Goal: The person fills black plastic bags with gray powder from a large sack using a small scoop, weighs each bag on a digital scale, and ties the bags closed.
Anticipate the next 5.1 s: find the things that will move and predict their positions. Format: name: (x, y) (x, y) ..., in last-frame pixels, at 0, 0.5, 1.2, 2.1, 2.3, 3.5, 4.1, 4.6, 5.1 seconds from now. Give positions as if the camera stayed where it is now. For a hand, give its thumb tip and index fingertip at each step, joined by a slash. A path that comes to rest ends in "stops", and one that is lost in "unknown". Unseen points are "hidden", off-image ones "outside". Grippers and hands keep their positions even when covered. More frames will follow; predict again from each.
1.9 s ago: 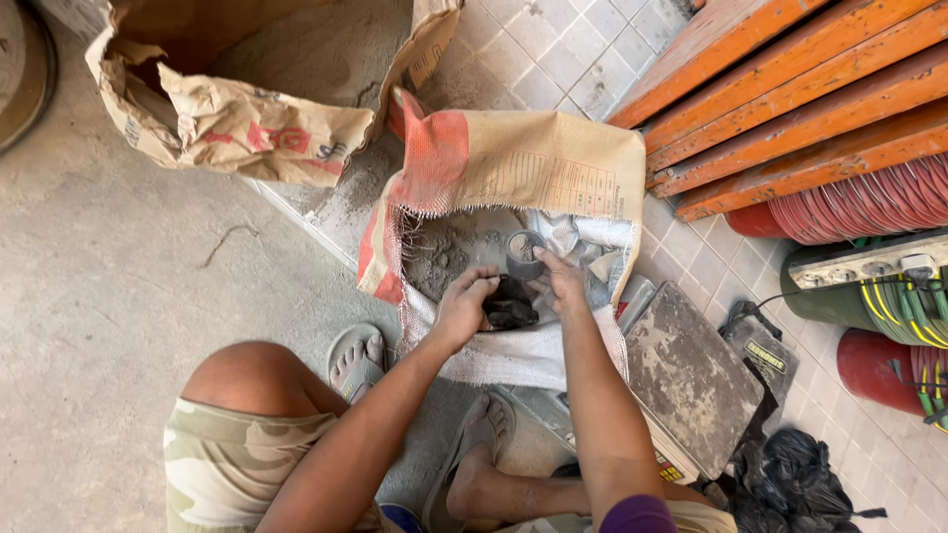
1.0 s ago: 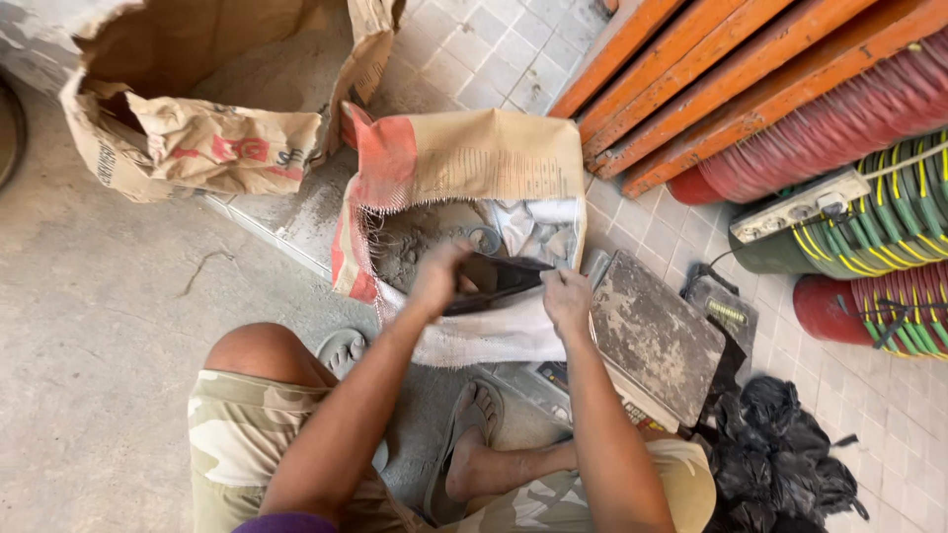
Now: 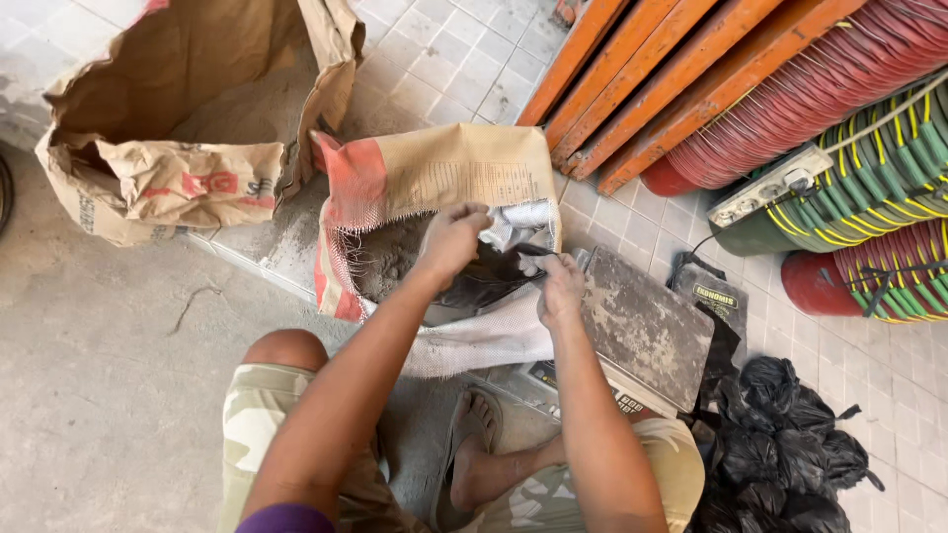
black plastic bag: (489, 274) (523, 270) (710, 327) (684, 330) (682, 330) (671, 335) (672, 333) (636, 292) (485, 293)
left hand: (492, 219)/(490, 211) (538, 208)/(528, 197) (727, 282)/(731, 274) (690, 316)/(676, 283) (689, 315)/(675, 288) (677, 306)/(662, 297) (680, 308)/(662, 298) (642, 247)/(633, 257) (488, 251)/(480, 269)
right hand: (537, 259)/(540, 263) (569, 254)/(578, 240) (757, 321)/(771, 319) (696, 335)/(737, 332) (693, 337)/(733, 331) (692, 347)/(697, 348) (687, 346)/(695, 350) (681, 291)/(680, 289) (529, 277)/(522, 273)

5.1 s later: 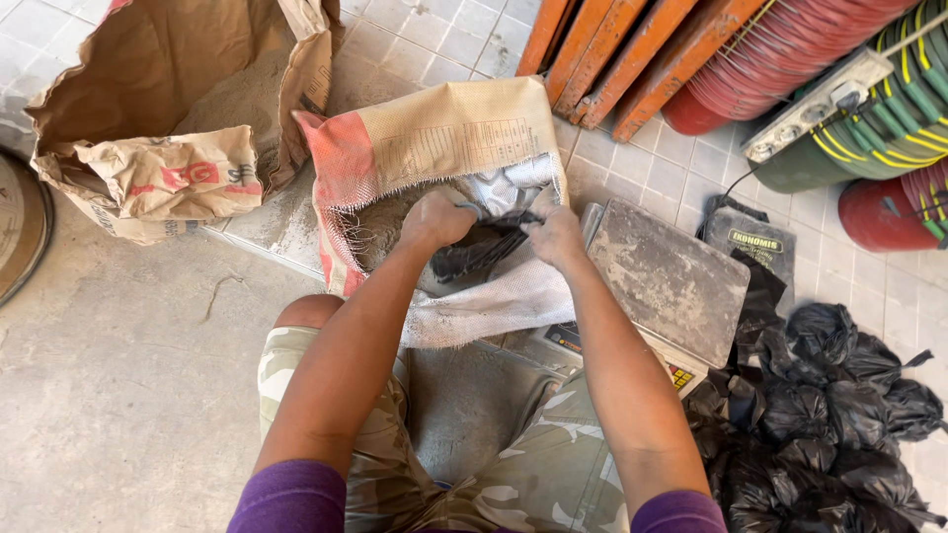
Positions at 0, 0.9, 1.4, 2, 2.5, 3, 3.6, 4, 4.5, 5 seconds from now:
black plastic bag: (480, 252) (456, 266) stops
left hand: (472, 207)/(466, 227) (651, 286)/(638, 261) (590, 282)/(571, 270) (574, 283)/(565, 272) (533, 298)/(530, 284) (574, 278)/(568, 265) (595, 287)/(597, 263) (600, 285)/(604, 262) (595, 272)/(596, 243) (519, 240)/(511, 213)
right hand: (528, 232)/(521, 229) (665, 288)/(673, 277) (699, 325)/(725, 345) (689, 335)/(710, 341) (701, 323)/(725, 336) (696, 309)/(715, 306) (700, 315)/(718, 311) (690, 300)/(710, 294) (621, 271)/(637, 253) (536, 233)/(551, 214)

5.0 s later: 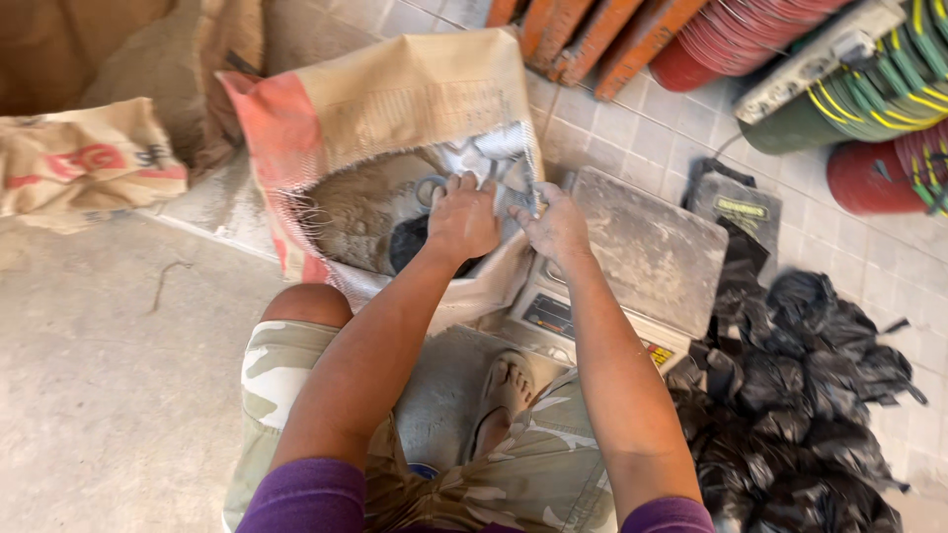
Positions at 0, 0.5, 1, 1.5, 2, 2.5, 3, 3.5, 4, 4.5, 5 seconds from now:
black plastic bag: (415, 246) (447, 248) (441, 255) (431, 265) (443, 253) (442, 251) (453, 245) (458, 258) (442, 237) (476, 196) (661, 241)
small gray scoop cup: (428, 192) (435, 197) (432, 198) (427, 235) (459, 238) (467, 236) (477, 174) (466, 205) stops
left hand: (496, 220)/(487, 189) (400, 246)/(406, 246) (405, 244)/(407, 238) (396, 243)/(399, 227) (410, 258)/(408, 230) (411, 258)/(410, 230) (425, 268)/(426, 274) (454, 266)/(449, 260) (413, 201)/(392, 192) (452, 164)/(454, 151) (694, 210)/(686, 193)
right hand: (515, 211)/(531, 189) (425, 191)/(443, 174) (405, 220)/(432, 184) (406, 257)/(414, 221) (463, 254)/(440, 224) (460, 266)/(451, 216) (452, 190)/(486, 162) (459, 269)/(490, 249) (478, 198)/(473, 211) (511, 172)/(518, 177) (738, 235)/(746, 234)

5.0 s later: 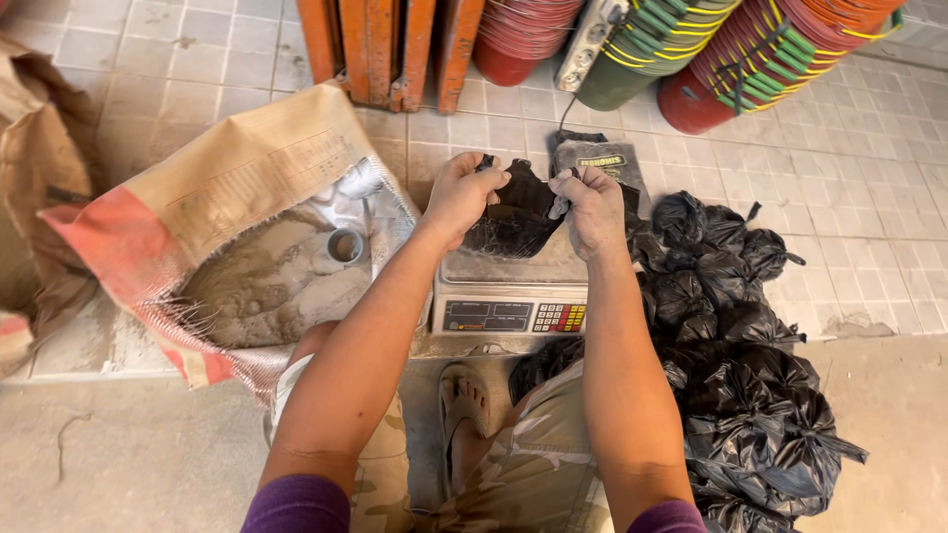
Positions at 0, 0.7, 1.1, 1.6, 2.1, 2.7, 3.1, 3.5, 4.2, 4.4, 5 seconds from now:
black plastic bag: (515, 212) (558, 223) (557, 221) (557, 222) (443, 228) (332, 288) (294, 294) (283, 300) (262, 319) (276, 311) (314, 320)
small gray scoop cup: (345, 247) (345, 247) (345, 247) (345, 247) (345, 247) (345, 247) (332, 247) (316, 234) (265, 290) (265, 271) (298, 301)
left hand: (504, 176)/(500, 165) (548, 208)/(544, 207) (548, 209)/(541, 207) (546, 202)/(545, 204) (413, 191)/(409, 201) (302, 296)/(300, 297) (298, 321)/(298, 313) (281, 318)/(285, 311) (287, 317)/(290, 310) (283, 317)/(290, 309) (263, 298)/(278, 297)
right hand: (550, 183)/(557, 180) (572, 223)/(589, 219) (565, 219)/(591, 211) (586, 214)/(587, 215) (476, 182)/(480, 189) (355, 227)/(371, 237) (336, 252)/(335, 223) (323, 254)/(313, 214) (278, 299)/(248, 280) (276, 290)/(258, 255) (292, 328)/(293, 277)

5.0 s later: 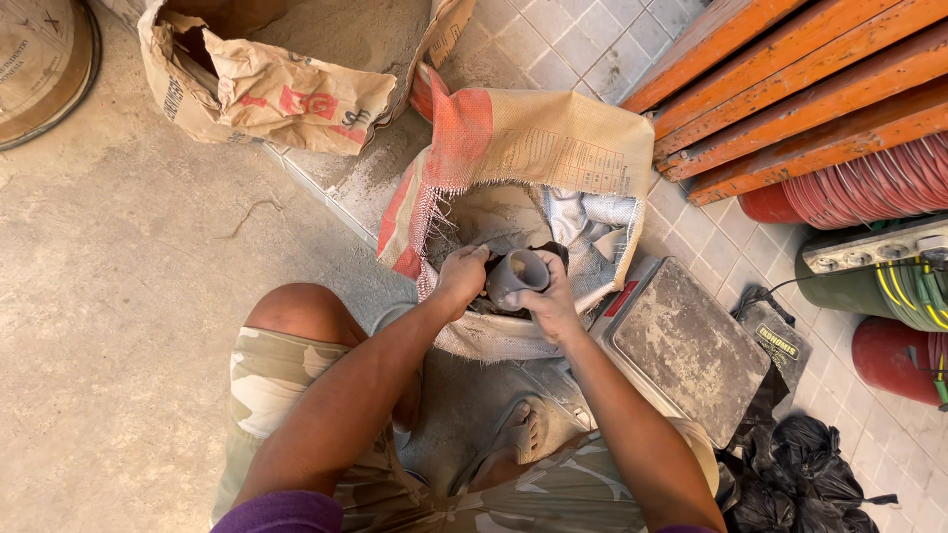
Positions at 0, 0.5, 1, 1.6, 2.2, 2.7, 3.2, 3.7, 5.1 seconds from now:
black plastic bag: (501, 293) (515, 290) (510, 292) (512, 291) (514, 285) (521, 287) (596, 312) (775, 379) (752, 379)
small gray scoop cup: (518, 277) (530, 288) (533, 289) (540, 288) (557, 242) (535, 245) stops
left hand: (485, 248)/(484, 251) (510, 278)/(501, 267) (512, 282)/(508, 272) (519, 281)/(505, 270) (505, 291)/(495, 285) (516, 287)/(508, 282) (626, 284)/(607, 279) (813, 345)/(792, 339) (773, 373)/(762, 362)
right hand: (503, 296)/(530, 256) (535, 312)/(528, 270) (538, 314)/(535, 269) (541, 316)/(544, 268) (535, 254)/(571, 234) (534, 257)/(546, 277) (633, 300)/(630, 291) (841, 389)/(840, 397) (757, 379)/(771, 391)

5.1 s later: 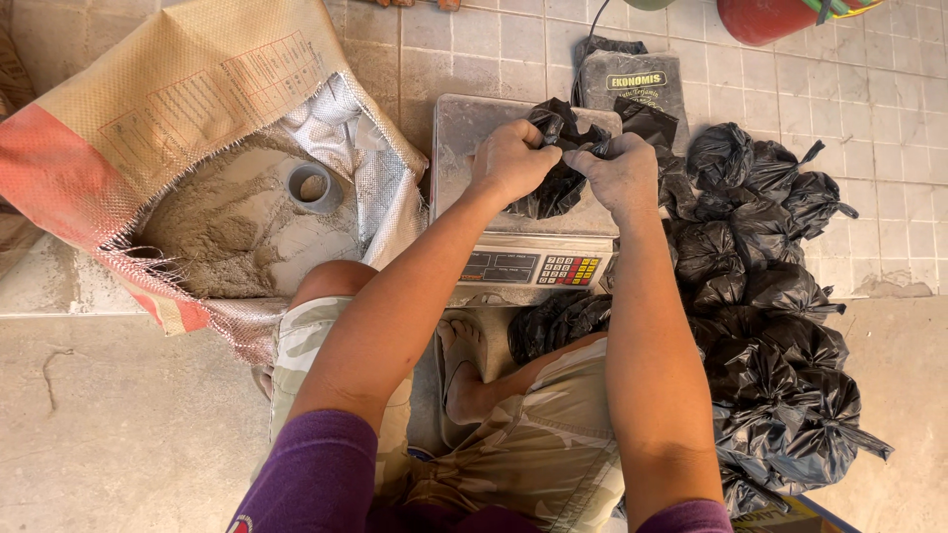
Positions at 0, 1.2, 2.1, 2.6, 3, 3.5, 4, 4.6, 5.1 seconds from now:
black plastic bag: (557, 163) (327, 229) (273, 249) (243, 282) (251, 286) (266, 267) (279, 265) (307, 271) (394, 204)
small gray scoop cup: (313, 188) hidden (289, 191) (264, 226) (298, 240) (305, 168) (314, 189) (314, 189) hidden
left hand: (552, 148)/(545, 142) (279, 190)/(297, 202) (260, 275)/(264, 270) (183, 264)/(208, 264) (192, 267)/(217, 267) (239, 271)/(247, 271) (248, 265)/(260, 267) (247, 243)/(235, 228) (364, 148)/(362, 134)
right hand: (569, 156)/(596, 154) (374, 172)/(382, 171) (283, 195)/(289, 159) (292, 256)/(235, 202) (324, 255)/(273, 221) (287, 205)/(303, 146) (294, 208)/(327, 200) (332, 218)/(340, 228) (445, 156)/(447, 168)

